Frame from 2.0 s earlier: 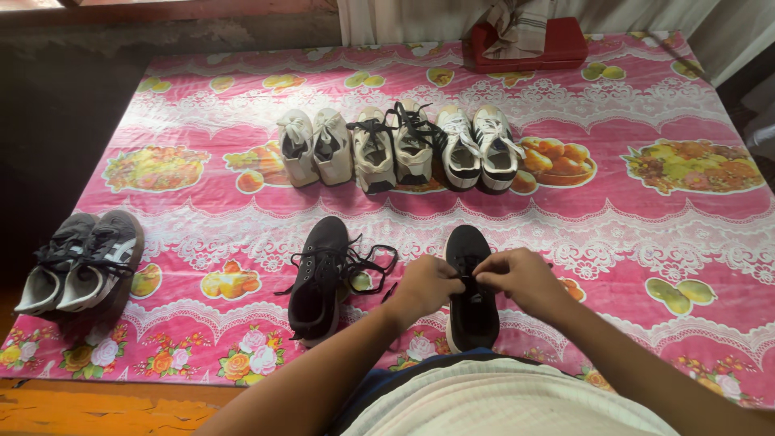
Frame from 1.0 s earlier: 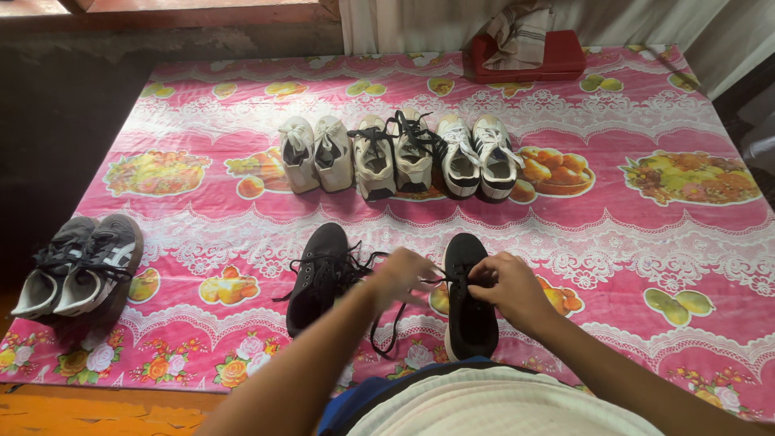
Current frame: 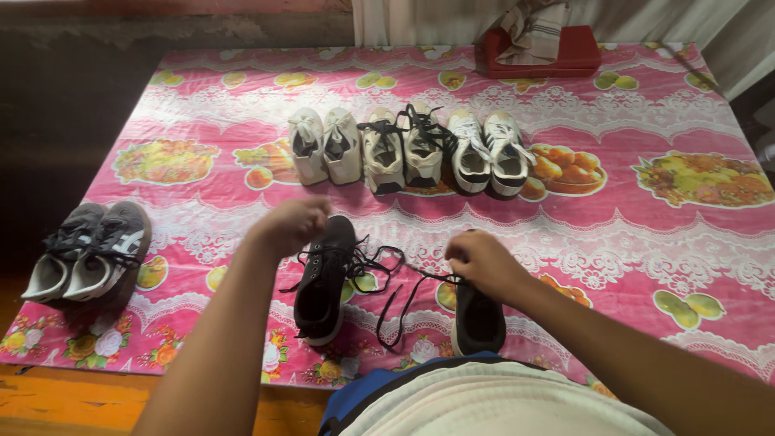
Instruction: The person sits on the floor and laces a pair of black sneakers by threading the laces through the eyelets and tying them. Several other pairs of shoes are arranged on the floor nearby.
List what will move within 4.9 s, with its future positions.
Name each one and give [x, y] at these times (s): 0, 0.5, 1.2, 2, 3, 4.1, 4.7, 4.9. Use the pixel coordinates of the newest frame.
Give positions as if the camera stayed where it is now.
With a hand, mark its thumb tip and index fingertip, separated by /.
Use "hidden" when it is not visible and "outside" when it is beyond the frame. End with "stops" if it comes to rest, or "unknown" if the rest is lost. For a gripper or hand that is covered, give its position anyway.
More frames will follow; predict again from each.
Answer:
left hand: [324, 203]/[325, 207] [384, 300]/[394, 296] [316, 161]/[316, 168] [392, 152]/[403, 163] [474, 269]/[469, 264] [486, 289]/[482, 280] [470, 278]/[460, 269] [464, 283]/[457, 280]
right hand: [451, 264]/[451, 258] [403, 239]/[411, 251] [425, 238]/[430, 248] [419, 212]/[418, 189] [479, 311]/[487, 291] [505, 283]/[501, 289] [675, 228]/[661, 225] [529, 270]/[524, 267]

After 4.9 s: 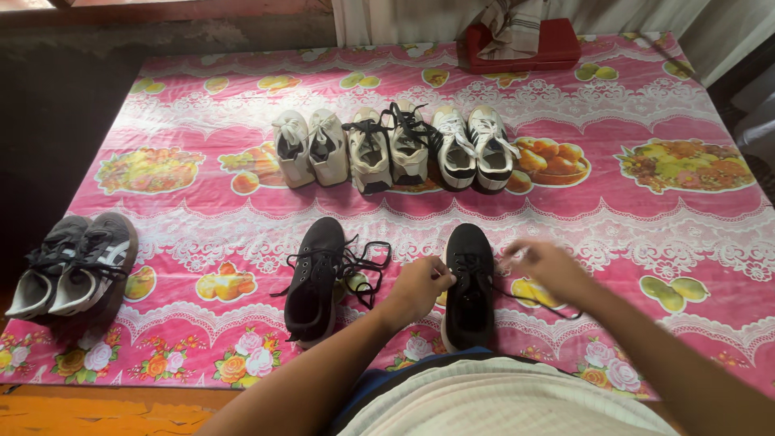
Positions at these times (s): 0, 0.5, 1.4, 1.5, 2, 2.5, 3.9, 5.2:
left hand: [452, 280]/[446, 278] [429, 275]/[426, 274] [461, 291]/[451, 279] [458, 288]/[452, 280] [454, 285]/[450, 278] [444, 282]/[445, 284] [357, 289]/[352, 296] [313, 152]/[323, 146]
right hand: [515, 265]/[511, 261] [501, 283]/[502, 281] [484, 277]/[480, 278] [479, 282]/[476, 281] [466, 282]/[468, 280] [466, 287]/[470, 283] [407, 295]/[414, 296] [417, 211]/[420, 204]

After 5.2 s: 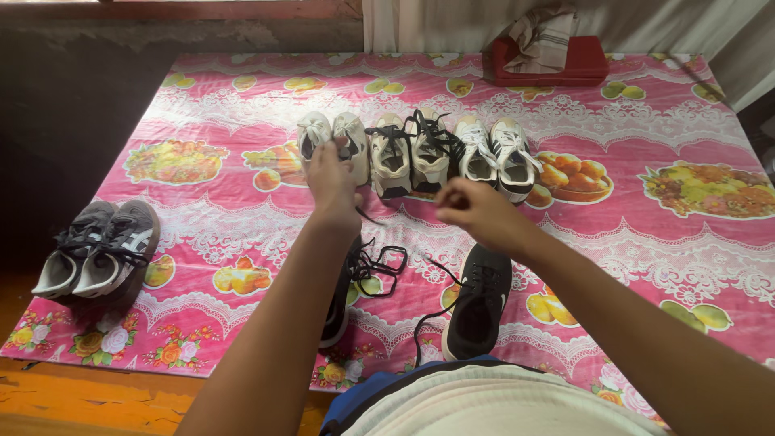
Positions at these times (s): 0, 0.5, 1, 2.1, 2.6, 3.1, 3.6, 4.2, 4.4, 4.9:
left hand: [336, 152]/[345, 147] [466, 250]/[469, 248] [481, 277]/[472, 271] [485, 285]/[482, 265] [480, 286]/[466, 255] [465, 279]/[463, 273] [458, 284]/[457, 280] [484, 283]/[484, 280] [492, 279]/[493, 279] [487, 284]/[486, 270]
right hand: [438, 216]/[441, 210] [484, 311]/[497, 297] [497, 287]/[489, 287] [524, 275]/[515, 279] [737, 252]/[726, 253] [498, 289]/[498, 285] [513, 289]/[509, 278] [499, 270]/[492, 272] [501, 273]/[491, 273] [502, 267]/[496, 275]

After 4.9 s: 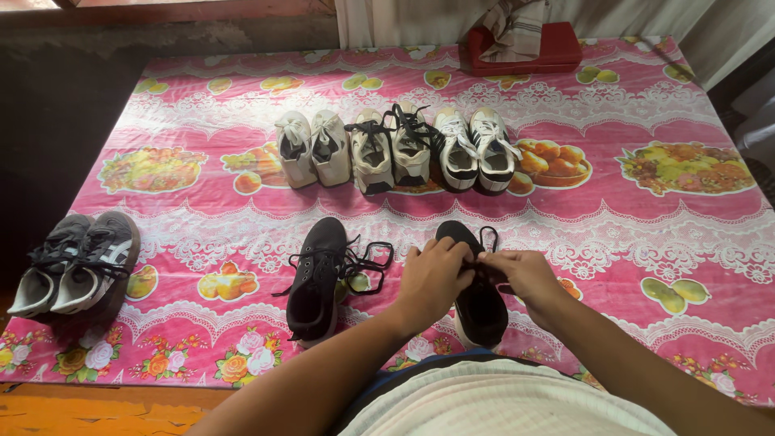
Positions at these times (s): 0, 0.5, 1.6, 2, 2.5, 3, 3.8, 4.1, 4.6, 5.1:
black sneaker with black laces: [475, 285] [475, 284] [472, 282] [472, 283] [470, 282] [457, 285] stops
left hand: [470, 274]/[468, 261] [465, 268]/[461, 262] [445, 259]/[427, 265] [406, 281]/[390, 287] [461, 282]/[455, 268] [446, 271]/[443, 265] [439, 226]/[451, 243] [458, 233]/[466, 245] [472, 237]/[478, 252] [475, 247]/[476, 252]
right hand: [486, 257]/[480, 266] [476, 279]/[472, 270] [552, 241]/[546, 251] [559, 270]/[558, 281] [485, 283]/[483, 277] [475, 281]/[470, 287] [502, 241]/[489, 257] [501, 241]/[483, 250] [486, 250]/[470, 248] [483, 259]/[475, 257]

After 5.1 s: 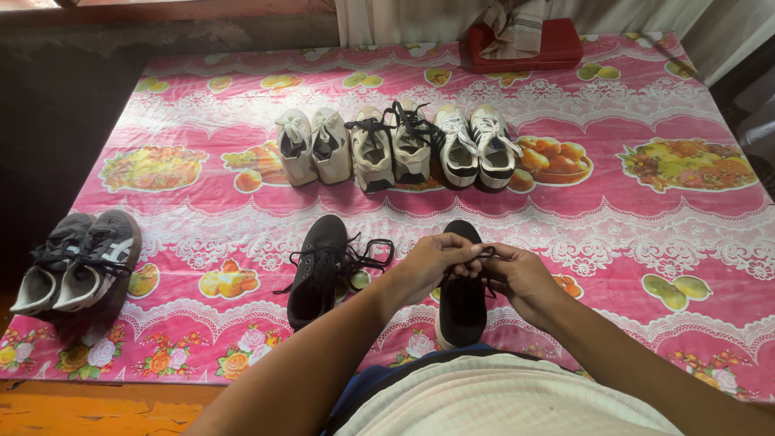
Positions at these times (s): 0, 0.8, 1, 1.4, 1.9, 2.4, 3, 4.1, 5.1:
left hand: [475, 246]/[475, 251] [466, 247]/[469, 252] [477, 246]/[472, 249] [479, 249]/[469, 253] [472, 242]/[468, 262] [450, 243]/[458, 255] [423, 251]/[432, 260] [429, 266]/[441, 275] [473, 316]/[436, 279]
right hand: [483, 258]/[475, 256] [480, 246]/[470, 261] [486, 244]/[477, 250] [478, 255]/[470, 264] [471, 252]/[463, 270] [490, 251]/[495, 262] [517, 281]/[529, 300] [513, 285]/[508, 296] [478, 309]/[474, 286]

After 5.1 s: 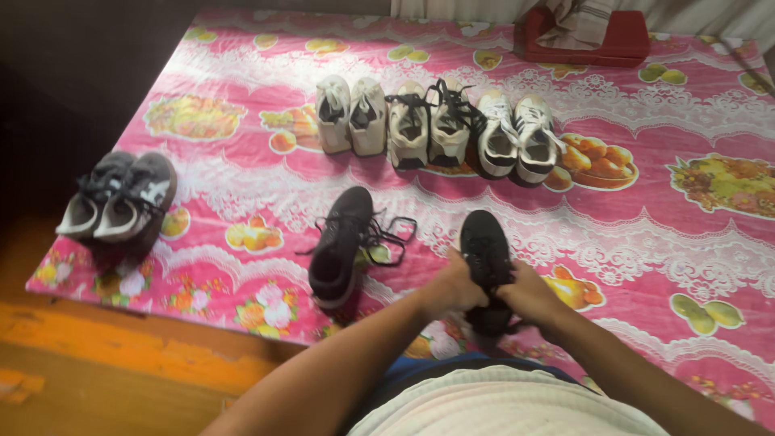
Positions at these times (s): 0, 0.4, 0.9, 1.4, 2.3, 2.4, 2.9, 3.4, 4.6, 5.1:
black sneaker with black laces: [487, 272] [474, 176] [325, 144] [268, 133] [174, 48] stops
black sneaker with black laces: [340, 248] [340, 248] [340, 248] [340, 248] [426, 234] [420, 234] [353, 218] [386, 225] [401, 238] [399, 238]
left hand: [487, 300]/[457, 258] [490, 231]/[466, 175] [342, 174]/[331, 140] [269, 153]/[261, 119] [404, 184]/[414, 174] [412, 197]/[415, 179] [365, 220]/[346, 172] [397, 219]/[390, 193] [237, 145]/[248, 153] [314, 175]/[310, 173]
right hand: [494, 293]/[495, 271] [508, 220]/[509, 191] [397, 192]/[398, 183] [404, 204]/[403, 204] [489, 230]/[488, 221] [469, 235]/[469, 222] [466, 242]/[463, 238] [443, 234]/[434, 196] [588, 237]/[582, 235] [527, 254]/[527, 257]

